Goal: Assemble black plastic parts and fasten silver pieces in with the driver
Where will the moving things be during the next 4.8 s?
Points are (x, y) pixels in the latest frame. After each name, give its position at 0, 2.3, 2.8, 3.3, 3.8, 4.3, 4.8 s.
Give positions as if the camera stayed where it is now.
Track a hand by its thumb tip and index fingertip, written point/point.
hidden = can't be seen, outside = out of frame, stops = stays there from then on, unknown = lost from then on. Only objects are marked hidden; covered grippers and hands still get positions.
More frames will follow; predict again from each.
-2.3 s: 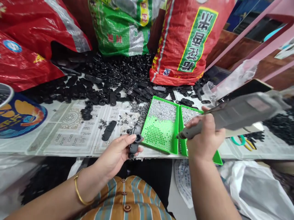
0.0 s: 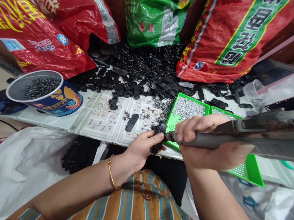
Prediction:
grey electric screwdriver: (239, 136) (232, 111) stops
black plastic frame with round knobs: hidden hidden hidden (120, 78) (129, 116) (129, 138) (124, 124)
left hand: (165, 134)/(163, 138) (121, 61)/(122, 60) (118, 52)/(117, 49) (114, 72)/(115, 68) (125, 102)/(126, 100) (135, 127)/(133, 122) (121, 119)/(124, 113)

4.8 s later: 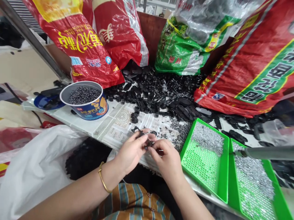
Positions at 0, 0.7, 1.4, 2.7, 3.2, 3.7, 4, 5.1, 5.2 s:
black plastic frame with round knobs: (148, 141) (143, 143) (151, 150) (152, 155) (149, 147) (146, 141) (146, 141) (151, 144) (151, 144)
left hand: (147, 137)/(149, 130) (145, 137)/(145, 135) (154, 148)/(154, 143) (157, 153)/(156, 147) (154, 142)/(152, 137) (150, 142)/(150, 143) (149, 141)/(150, 140) (155, 144)/(156, 144) (155, 146)/(156, 144)
right hand: (152, 148)/(154, 152) (169, 131)/(169, 132) (159, 144)/(159, 145) (160, 150)/(160, 149) (150, 155)/(152, 160) (173, 131)/(170, 131) (168, 130)/(167, 129) (159, 147)/(161, 151) (159, 149)/(161, 154)

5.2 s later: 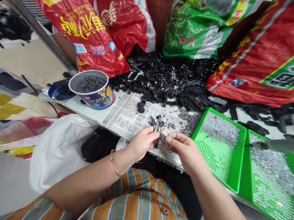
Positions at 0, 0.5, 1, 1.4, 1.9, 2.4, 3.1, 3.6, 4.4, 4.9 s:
black plastic frame with round knobs: (158, 132) (159, 129) (158, 132) (159, 130) hidden hidden (180, 143) (174, 146) (171, 145) (171, 145)
black plastic housing piece: hidden hidden hidden hidden hidden hidden (165, 134) (162, 133) (161, 143) (161, 142)
left hand: (162, 134)/(164, 132) (163, 134)/(163, 135) (163, 139)/(166, 132) (164, 140)/(167, 132) (162, 127)/(166, 129) (148, 92)/(152, 93) (167, 132)/(163, 131) (165, 132)/(164, 124) (165, 134)/(168, 130) (166, 136)/(167, 129)

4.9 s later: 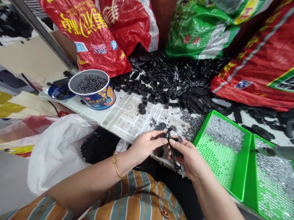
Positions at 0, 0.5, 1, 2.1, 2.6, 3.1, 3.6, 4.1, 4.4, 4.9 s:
black plastic frame with round knobs: (173, 150) (172, 153) (173, 153) (169, 148) (168, 144) (167, 145) (166, 144) (165, 143) (164, 144) (162, 142)
black plastic housing piece: (163, 145) (163, 149) (164, 150) (162, 144) (161, 142) (163, 141) (162, 139) (161, 140) (161, 141) (160, 139)
left hand: (168, 140)/(169, 132) (168, 141)/(170, 135) (168, 141)/(170, 135) (166, 132)/(169, 133) (166, 131)/(167, 133) (167, 136)/(170, 131) (167, 140)/(169, 131) (168, 145)/(166, 126) (166, 146)/(162, 128) (165, 139)/(160, 128)
right hand: (169, 139)/(168, 141) (168, 142)/(168, 144) (168, 143)/(169, 143) (166, 140)/(168, 141) (165, 139)/(168, 141) (165, 139)/(171, 140) (168, 140)/(170, 137) (165, 139)/(170, 136) (164, 141)/(168, 135) (203, 109)/(200, 104)

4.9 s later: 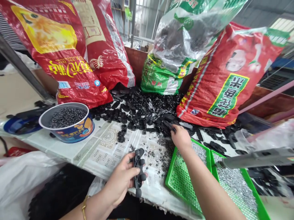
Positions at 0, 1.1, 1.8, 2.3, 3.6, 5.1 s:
black plastic frame with round knobs: (139, 172) (138, 167) (136, 162) (134, 161) (142, 177) (145, 175)
flat black plastic cover plate: (169, 126) (158, 166) (138, 163) (135, 164) (138, 188) (145, 181)
left hand: (141, 168)/(137, 155) (141, 165)/(137, 150) (137, 165)/(132, 151) (133, 159)/(131, 155) (144, 168)/(144, 160) (138, 185)/(139, 181)
right hand: (172, 133)/(170, 128) (164, 159)/(164, 153) (146, 168)/(148, 171) (144, 168)/(146, 170) (151, 175)/(146, 162) (155, 183)/(155, 178)

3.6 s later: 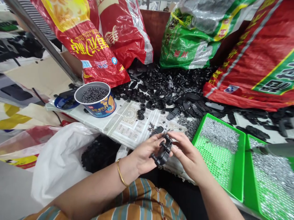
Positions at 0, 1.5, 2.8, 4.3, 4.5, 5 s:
grey electric screwdriver: (280, 149) (280, 149) (280, 149) outside outside (289, 163)
black plastic frame with round knobs: (164, 149) (168, 147) (177, 154) (179, 153) stops
flat black plastic cover plate: (161, 157) (168, 152) (179, 158) (181, 152) stops
left hand: (167, 141)/(166, 135) (161, 155)/(162, 151) (180, 157)/(174, 159) (183, 149)/(180, 153) stops
right hand: (174, 148)/(169, 136) (178, 156)/(178, 152) (242, 158)/(265, 146) (287, 152)/(261, 141) outside/(267, 142) outside/(253, 145)

